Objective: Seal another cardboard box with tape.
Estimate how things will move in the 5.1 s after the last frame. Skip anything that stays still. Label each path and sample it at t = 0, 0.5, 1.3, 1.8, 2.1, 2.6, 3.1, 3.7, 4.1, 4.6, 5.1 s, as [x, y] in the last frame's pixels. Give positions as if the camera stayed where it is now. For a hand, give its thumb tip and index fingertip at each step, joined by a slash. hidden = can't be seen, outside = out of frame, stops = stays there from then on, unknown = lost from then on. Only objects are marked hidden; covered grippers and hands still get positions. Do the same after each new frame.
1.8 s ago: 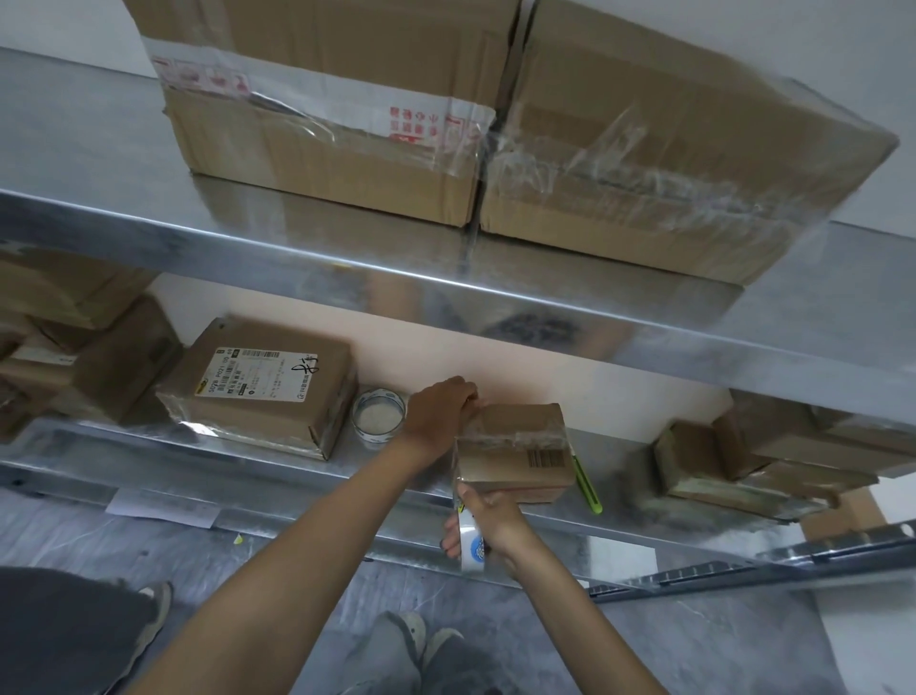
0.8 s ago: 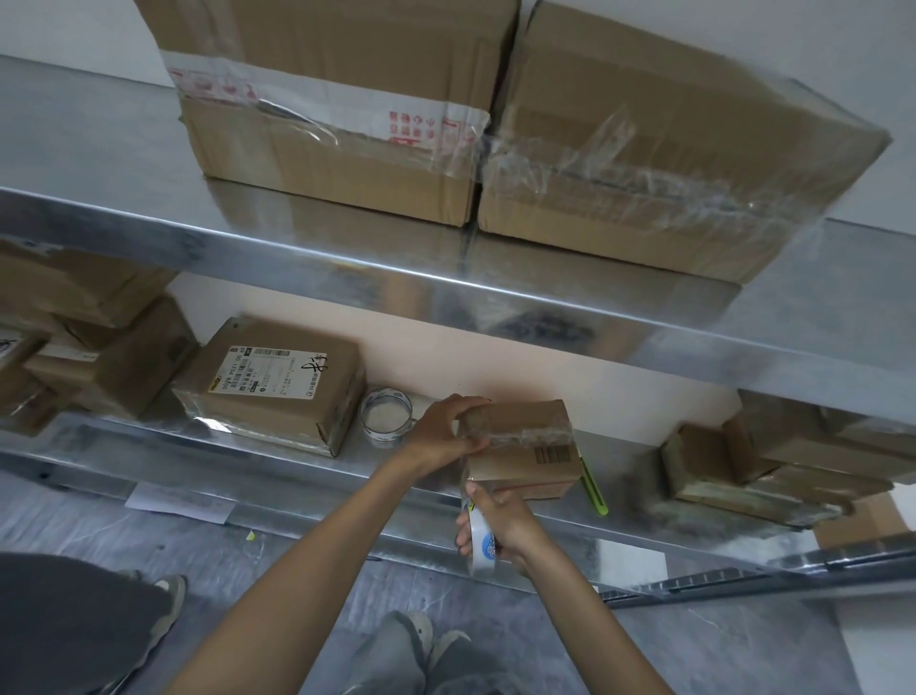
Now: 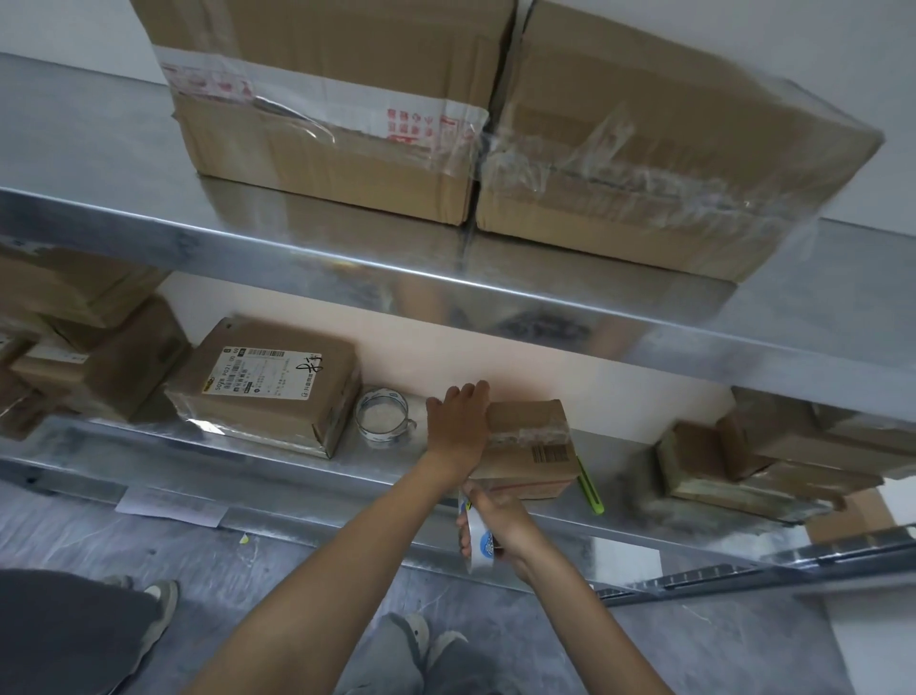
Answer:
small cardboard box with red print: [521, 449] [527, 441] [526, 443] [526, 439] [528, 441] [531, 437] [535, 436] [534, 439] [513, 437] stops
clear tape roll with white printed core: [478, 537] [484, 524] [482, 488] [478, 492] [480, 519] [493, 524] [494, 523] [486, 513] [474, 483] [476, 525] [470, 525]
left hand: [482, 401]/[481, 399] [501, 471]/[496, 395] [491, 407]/[496, 405] [494, 397]/[493, 404] [493, 400]/[474, 423] [497, 400]/[504, 391] [525, 449]/[503, 383] [514, 467]/[509, 386] [493, 430]/[498, 398] [497, 423]/[496, 400] [493, 415]/[496, 402]
right hand: [464, 483]/[461, 524] [473, 476]/[461, 504] [485, 460]/[460, 502] [479, 454]/[455, 491] [483, 473]/[462, 514] [492, 473]/[473, 505] [489, 474]/[471, 505] [478, 480]/[457, 502] [473, 463]/[454, 505] [486, 487]/[468, 540] [477, 485]/[464, 543]

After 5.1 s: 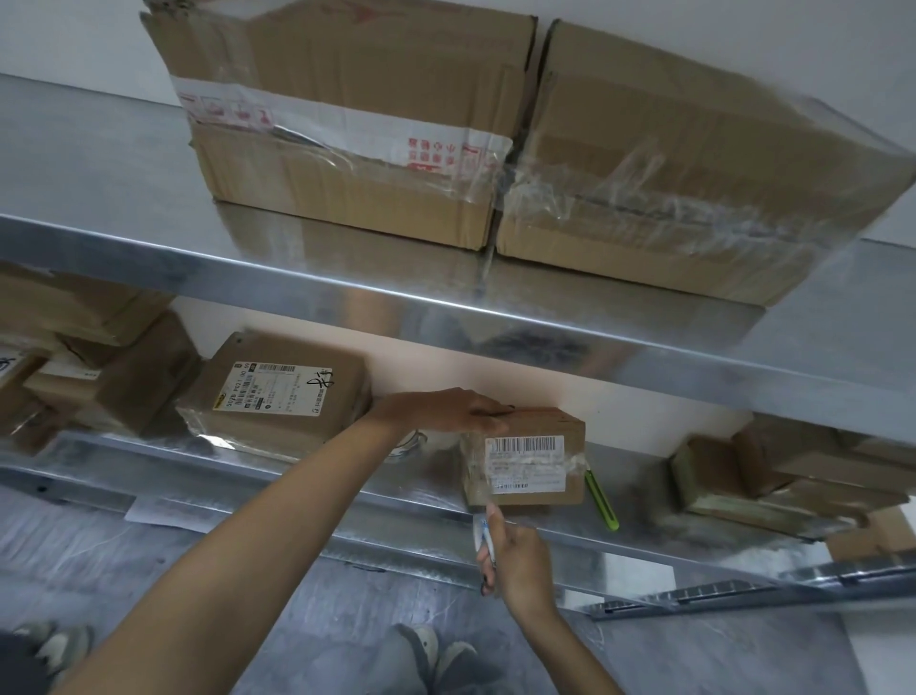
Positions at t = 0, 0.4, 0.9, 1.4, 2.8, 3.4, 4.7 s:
clear tape roll with white printed core: [484, 545] [476, 528] [484, 533] [488, 546] [479, 513] [479, 517] [475, 534]
green utility knife: [601, 500] [601, 500] [601, 500] [601, 500] [601, 500] [611, 471] [515, 450]
left hand: [505, 430]/[507, 415] [502, 414]/[499, 421] [501, 443]/[492, 412] [502, 432]/[493, 398] [494, 472]/[497, 477] [490, 479]/[500, 482] [486, 495]/[497, 498]
right hand: [490, 503]/[478, 564] [483, 483]/[471, 540] [488, 471]/[479, 520] [482, 498]/[477, 545] [608, 456]/[602, 476] [596, 455]/[605, 456] [511, 450]/[509, 452]

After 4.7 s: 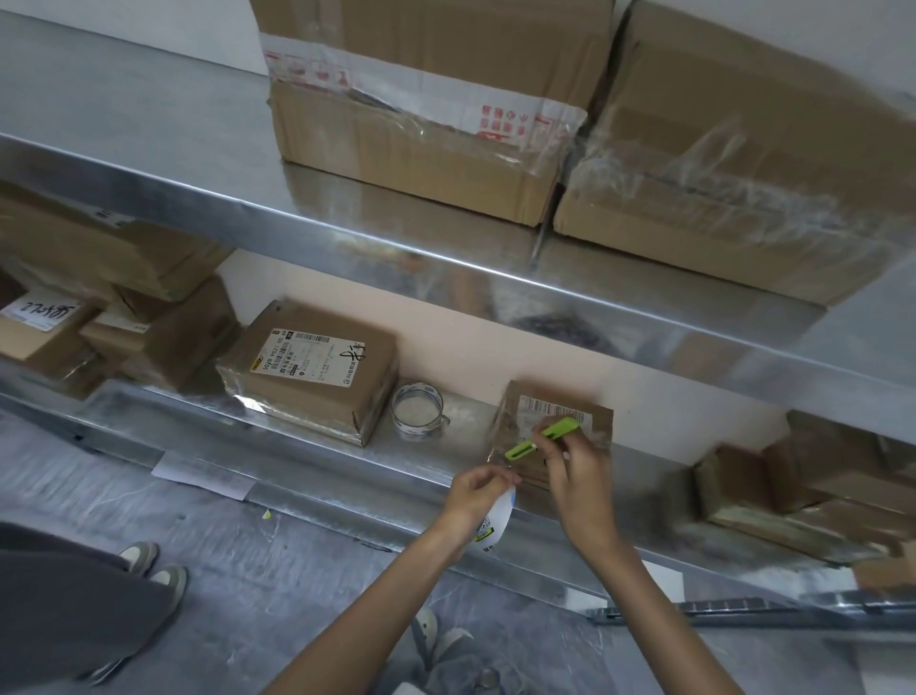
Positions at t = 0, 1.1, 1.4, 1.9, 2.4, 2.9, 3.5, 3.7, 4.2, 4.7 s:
clear tape roll with white printed core: [492, 517] [493, 513] [489, 509] [497, 505] [520, 496] [526, 489] [553, 440] [551, 433] [549, 400] [550, 385]
green utility knife: [542, 437] [552, 448] [551, 446] [557, 414] [631, 421] [630, 456] [628, 502] stops
left hand: [507, 481]/[517, 485] [514, 475]/[520, 480] [515, 471]/[521, 479] [511, 469]/[522, 476] [554, 451]/[558, 459] [552, 441]/[560, 453] [585, 442]/[575, 400] [573, 434]/[569, 397] [581, 404]/[568, 366] [578, 404]/[572, 361]
right hand: [538, 438]/[535, 439] [505, 463]/[513, 424] [504, 460]/[517, 425] [544, 428]/[536, 401] [629, 424]/[626, 434] [614, 459]/[615, 443] [566, 393]/[565, 391] [569, 391]/[568, 389] [585, 383]/[575, 393] [587, 380]/[587, 389]

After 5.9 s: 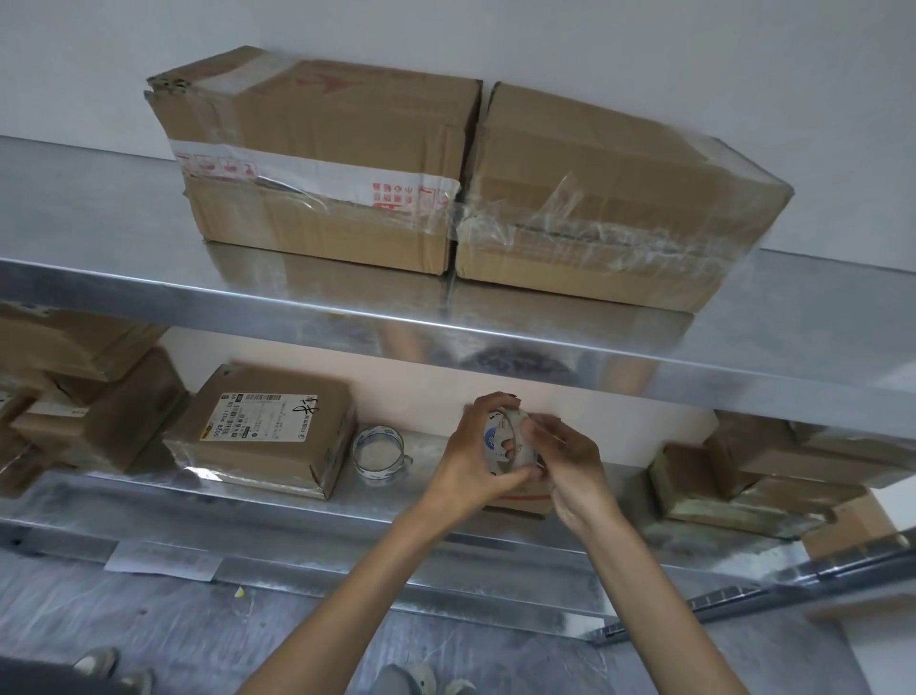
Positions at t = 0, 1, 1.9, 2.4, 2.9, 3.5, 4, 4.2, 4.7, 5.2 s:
small cardboard box with red print: [521, 487] [505, 453] [497, 452] [500, 458] [470, 453] [490, 464] [487, 469] [485, 471] [473, 468] [475, 482]
clear tape roll with white printed core: [507, 441] [573, 472] [581, 481] stops
left hand: [542, 472]/[514, 401] [472, 482]/[478, 426] [483, 489]/[466, 401] [472, 474]/[461, 407] [481, 499]/[442, 417] [472, 507]/[459, 440] [476, 522]/[461, 443] [480, 527]/[456, 438] [462, 507]/[433, 431] [459, 544]/[436, 453]
right hand: [523, 420]/[519, 422] [570, 471]/[561, 454] [469, 510]/[459, 472] [485, 544]/[476, 475] [459, 497]/[484, 425] [464, 533]/[469, 478] [474, 491]/[461, 434] [473, 513]/[459, 427] [468, 551]/[458, 458] [458, 551]/[461, 499]

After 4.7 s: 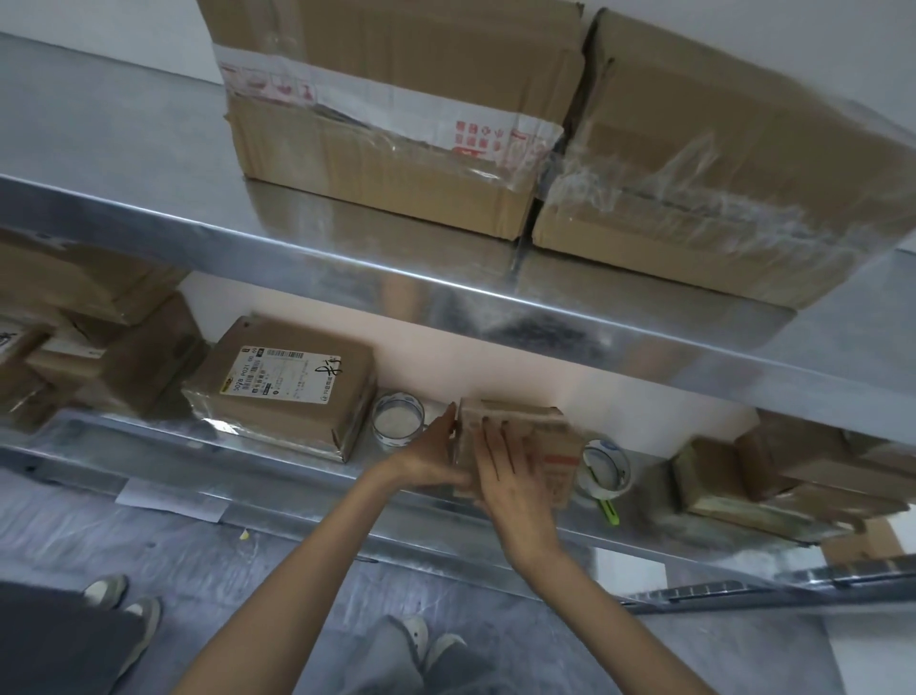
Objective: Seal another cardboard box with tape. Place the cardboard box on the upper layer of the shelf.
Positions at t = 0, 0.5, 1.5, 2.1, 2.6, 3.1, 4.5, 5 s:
small cardboard box with red print: [518, 454] [519, 472] [506, 448] [506, 459] [506, 438] [576, 433] outside outside
left hand: [484, 485]/[455, 403] [477, 520]/[458, 426] [484, 482]/[438, 388] [480, 497]/[468, 421] [459, 462]/[449, 425] [470, 501]/[504, 437] outside [901, 481]/outside
right hand: [486, 528]/[483, 435] [477, 527]/[482, 476] [490, 525]/[475, 444] [453, 481]/[462, 405] [534, 468]/[544, 446] [677, 528]/[669, 485] outside outside

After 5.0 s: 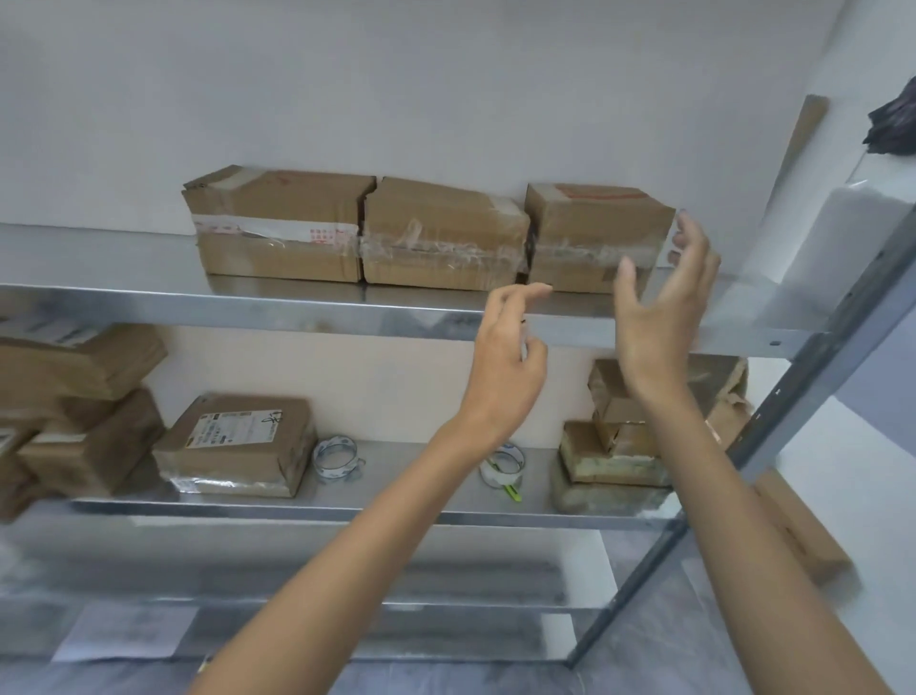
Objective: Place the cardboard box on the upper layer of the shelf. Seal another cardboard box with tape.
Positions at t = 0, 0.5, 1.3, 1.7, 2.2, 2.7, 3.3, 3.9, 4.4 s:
clear tape roll with white printed core: [502, 464] [502, 464] [502, 464] [502, 464] [502, 464] [502, 464] [495, 436] [422, 397] [400, 416]
cardboard box with white and yellow label: [236, 443] [236, 443] [241, 443] [248, 423] [394, 415] [416, 444] [411, 438] [387, 424] [387, 424]
left hand: [522, 340]/[549, 291] [407, 403]/[413, 352] [199, 435]/[182, 417] [186, 397]/[173, 398] [332, 388]/[337, 393] [357, 430]/[358, 435] [359, 421]/[360, 417] [421, 391]/[420, 376] [396, 388]/[392, 386]
right hand: [630, 257]/[683, 216] [457, 379]/[464, 342] [282, 467]/[284, 451] [295, 449]/[286, 434] [444, 440]/[440, 423] [485, 461]/[478, 447] [495, 450]/[492, 449] [416, 406]/[415, 397] [382, 424]/[382, 414]

